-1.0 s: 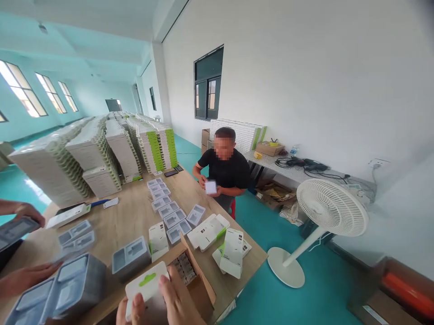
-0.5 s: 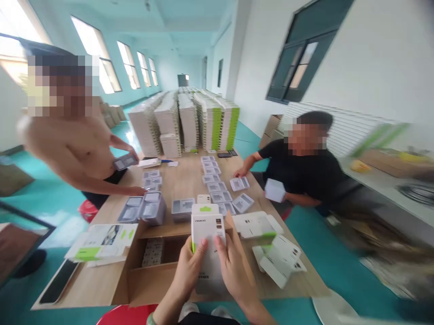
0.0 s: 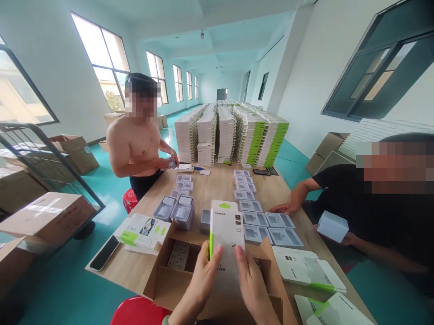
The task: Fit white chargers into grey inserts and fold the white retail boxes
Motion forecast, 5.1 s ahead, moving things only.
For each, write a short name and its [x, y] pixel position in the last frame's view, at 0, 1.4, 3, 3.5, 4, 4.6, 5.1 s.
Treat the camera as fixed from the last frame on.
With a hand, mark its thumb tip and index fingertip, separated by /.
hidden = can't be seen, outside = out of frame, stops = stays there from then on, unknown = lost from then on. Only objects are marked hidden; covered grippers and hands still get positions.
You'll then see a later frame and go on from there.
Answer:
white and green retail box: [227, 246] hidden [228, 207] stops

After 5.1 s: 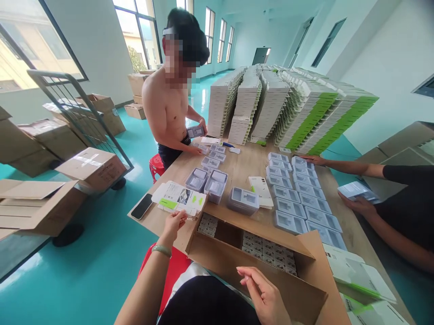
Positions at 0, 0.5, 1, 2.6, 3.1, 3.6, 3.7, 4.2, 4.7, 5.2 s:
white and green retail box: [179, 199] [179, 197] hidden [182, 194] [179, 194] [195, 192] [225, 211] [294, 260] [279, 249] [284, 253]
left hand: [181, 208]/[182, 209] [170, 193]/[170, 195] unknown
right hand: [244, 273]/[235, 271] [240, 269]/[230, 268] [232, 266]/[223, 265] [187, 238]/[178, 238] [242, 264]/[230, 263] [270, 265]/[254, 257] [280, 261]/[265, 247] [304, 242]/[313, 239] [275, 236]/[269, 226] [270, 237]/[263, 223]

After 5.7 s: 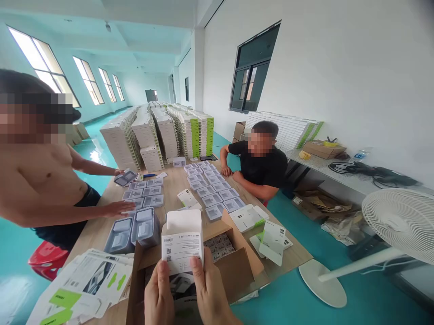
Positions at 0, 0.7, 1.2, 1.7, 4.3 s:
white and green retail box: [182, 259] [179, 270] [182, 279] [193, 282] [226, 280]
left hand: [164, 259]/[176, 259] [158, 271]/[172, 272] [167, 244]/[176, 230] [178, 264]/[175, 242] [240, 308]/[219, 248]
right hand: [193, 254]/[186, 252] [186, 276]/[179, 249] [200, 260]/[185, 263] [204, 250]/[198, 233] [236, 274]/[216, 244]

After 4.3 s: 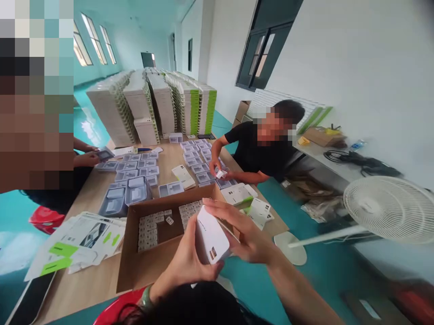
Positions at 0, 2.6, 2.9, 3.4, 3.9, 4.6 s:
white and green retail box: [211, 238] [216, 260] [211, 267] [209, 263] [207, 267] [208, 289]
right hand: [221, 233]/[205, 208] [228, 239]/[212, 225] [233, 231]/[219, 213] [213, 234]/[202, 222] [213, 230]/[205, 217] [232, 249]/[206, 252]

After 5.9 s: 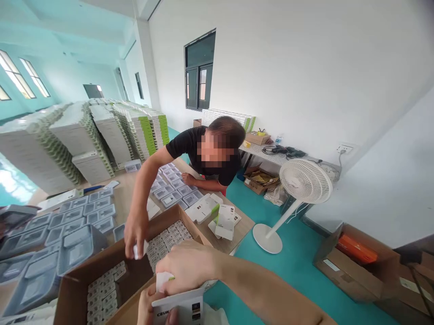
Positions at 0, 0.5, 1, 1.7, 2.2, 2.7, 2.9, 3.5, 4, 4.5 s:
white and green retail box: [178, 308] [173, 300] [177, 301] outside [164, 322] [159, 320] [158, 319] outside outside outside
right hand: [158, 296]/[162, 285] [184, 286]/[191, 277] [171, 295]/[187, 279] [196, 287]/[194, 288] [182, 258]/[167, 252] [165, 279]/[162, 255] [164, 282]/[161, 262] [156, 290]/[157, 269] [153, 289]/[159, 281] [163, 265]/[159, 259]

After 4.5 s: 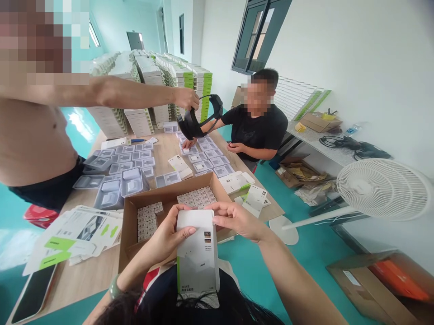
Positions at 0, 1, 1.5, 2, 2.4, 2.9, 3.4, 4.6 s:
white and green retail box: [197, 257] [201, 255] [193, 268] [183, 241] [206, 232] [223, 206] [219, 216] [214, 234]
left hand: [195, 225]/[191, 213] [193, 285]/[209, 255] unknown
right hand: [211, 218]/[202, 212] [195, 253]/[205, 245] [183, 244]/[187, 249] [192, 221]/[189, 233] [216, 206]/[217, 208] [222, 212]/[232, 213] [221, 213]/[226, 212] [216, 213]/[220, 213]

